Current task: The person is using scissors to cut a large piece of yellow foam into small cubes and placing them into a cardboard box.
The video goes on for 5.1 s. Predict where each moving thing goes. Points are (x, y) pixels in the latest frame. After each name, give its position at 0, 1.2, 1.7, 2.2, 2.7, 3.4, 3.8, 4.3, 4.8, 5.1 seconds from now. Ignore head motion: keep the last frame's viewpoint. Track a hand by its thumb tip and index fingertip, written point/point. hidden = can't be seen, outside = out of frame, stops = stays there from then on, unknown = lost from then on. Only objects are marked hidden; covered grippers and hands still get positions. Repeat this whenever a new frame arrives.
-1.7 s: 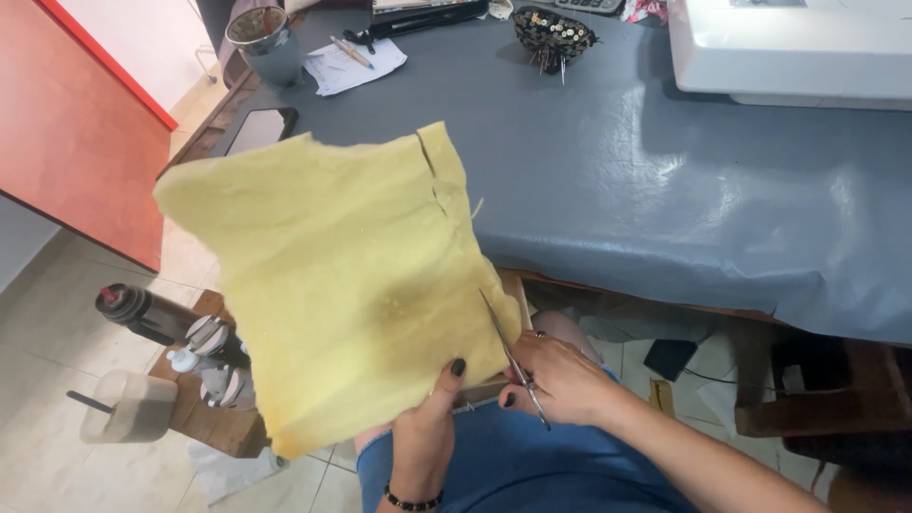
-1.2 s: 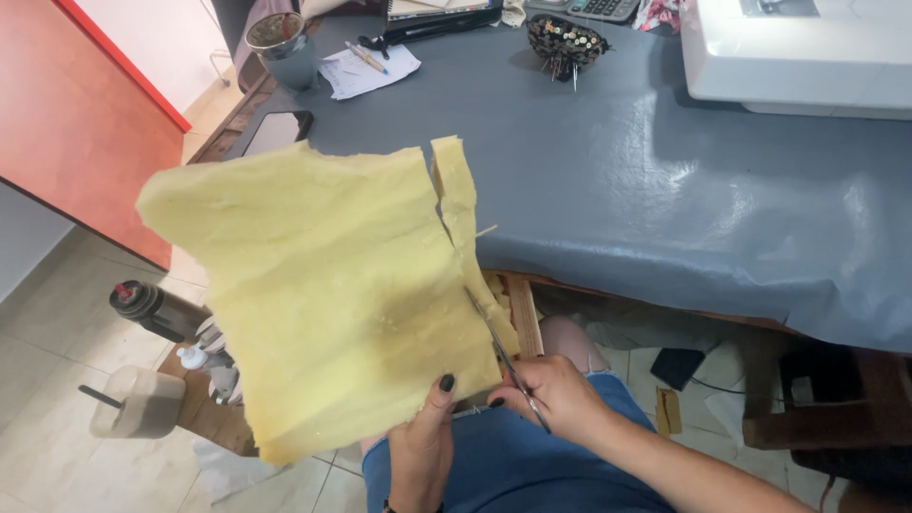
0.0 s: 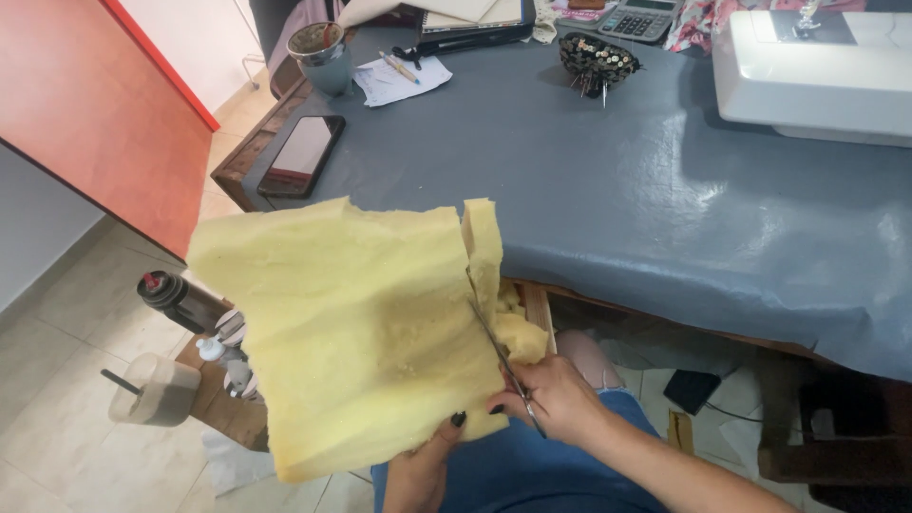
large yellow foam sheet: (356, 331) (386, 298) (320, 336) (494, 106) (517, 200) stops
metal scissors: (507, 368) (553, 277) (759, 217) (637, 297) (550, 356) (525, 379) (535, 378) (523, 379) (533, 381) (524, 395)
long yellow foam strip: (490, 282) (520, 303) (678, 276) (574, 334) (500, 392) (469, 371) (463, 371) (473, 367) (463, 368) (477, 370)
left hand: (456, 420)/(427, 381) (423, 422)/(419, 408) (361, 432)/(354, 405) (436, 209)/(431, 187) (461, 414)/(460, 388) (438, 389)/(441, 376) (434, 387)/(437, 374) (444, 386)/(450, 374) (436, 383)/(439, 369) (447, 382)/(452, 369)
right hand: (485, 406)/(513, 403) (502, 332)/(490, 313) (649, 296)/(642, 291) (546, 363)/(546, 333) (505, 413)/(503, 397) (521, 410)/(533, 417) (536, 404)/(546, 419) (518, 407)/(529, 414) (535, 407)/(546, 422) (521, 422)/(533, 427)

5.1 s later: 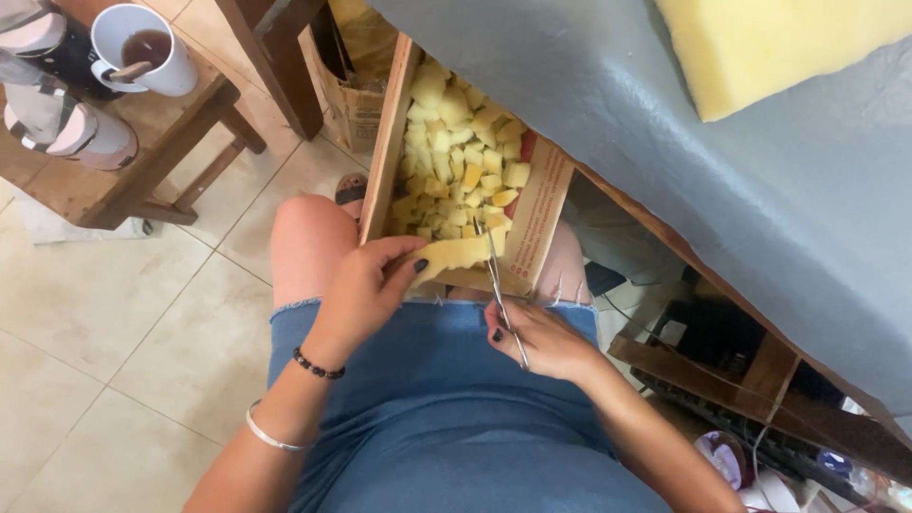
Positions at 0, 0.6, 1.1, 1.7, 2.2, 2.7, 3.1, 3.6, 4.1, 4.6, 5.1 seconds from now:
metal scissors: (499, 295) (504, 292) (505, 280) (500, 293) (497, 281) (494, 282) (508, 276) (493, 278) (490, 287) (485, 302) (493, 292)
long yellow foam strip: (456, 252) (444, 236) (453, 242) (459, 242) (457, 264) (460, 257) (446, 243) (457, 247) (466, 259) (466, 260) (456, 248)
left hand: (414, 262)/(425, 244) (413, 251)/(421, 230) (425, 248)/(433, 229) (447, 248)/(444, 223) (443, 303)/(436, 251) (442, 284)/(448, 251) (416, 266)/(429, 236) (428, 270)/(444, 244) (448, 278)/(463, 252) (451, 274)/(451, 250) (444, 265)/(447, 252)
right hand: (489, 331)/(493, 329) (499, 326)/(499, 336) (498, 315)/(501, 330) (491, 332)/(498, 338) (485, 313)/(496, 329) (485, 318)/(495, 334) (498, 313)/(507, 334) (483, 314)/(495, 331) (479, 325)/(487, 331) (476, 339)/(486, 344) (487, 332)/(494, 344)

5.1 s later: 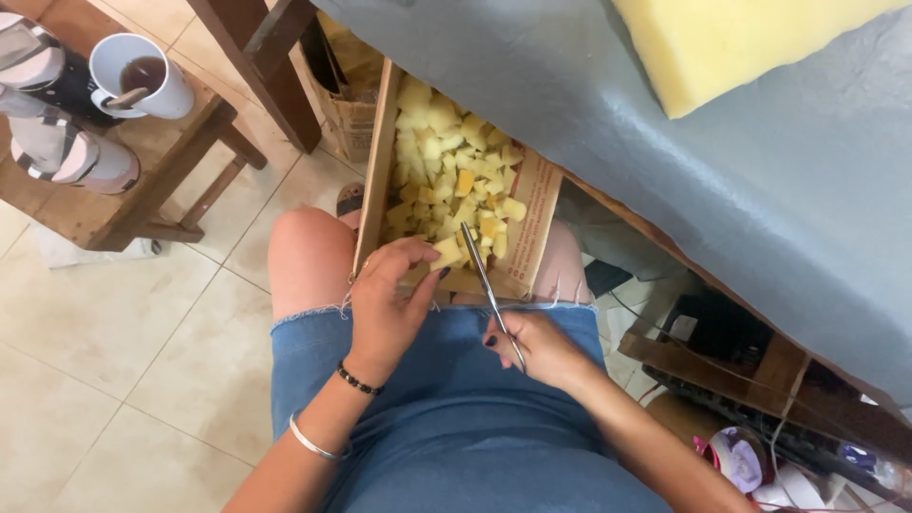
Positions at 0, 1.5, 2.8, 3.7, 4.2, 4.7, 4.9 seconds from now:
large yellow foam sheet: (738, 37) outside (543, 81) (464, 107) (376, 197) (317, 215) (307, 211)
metal scissors: (489, 294) (589, 388) (648, 400) (653, 385) (600, 414) (588, 415) (595, 432)
left hand: (436, 269)/(436, 257) outside (484, 300)/(402, 235) (502, 294)/(459, 157) (399, 354)/(356, 253) (364, 377)/(314, 272) (349, 369)/(301, 258)
right hand: (483, 334)/(492, 345) (582, 411)/(580, 390) (612, 422)/(595, 391) (605, 410)/(631, 413) (557, 460)/(588, 415) (547, 442)/(602, 432) (563, 460)/(612, 450)

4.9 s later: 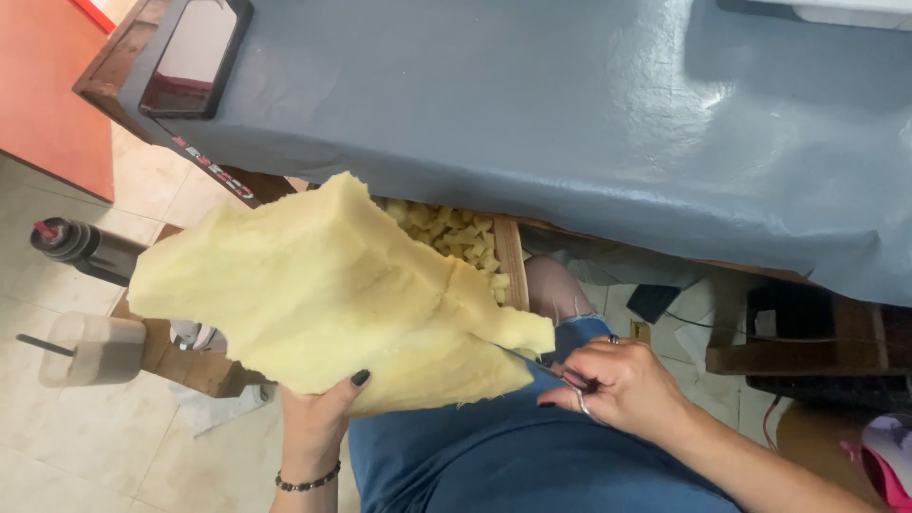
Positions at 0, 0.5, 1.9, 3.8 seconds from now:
large yellow foam sheet: (335, 299) (301, 240) (282, 324) (485, 106)
metal scissors: (549, 370) (695, 318) (717, 91) hidden
small yellow foam chunk: hidden hidden (592, 324) (426, 298)
left hand: (363, 371)/(324, 315) (322, 330)/(298, 278) (271, 424)/(261, 357) (427, 311)/(421, 293)
right hand: (547, 409)/(585, 390) (729, 391)/(744, 327) (590, 349)/(622, 329) unknown

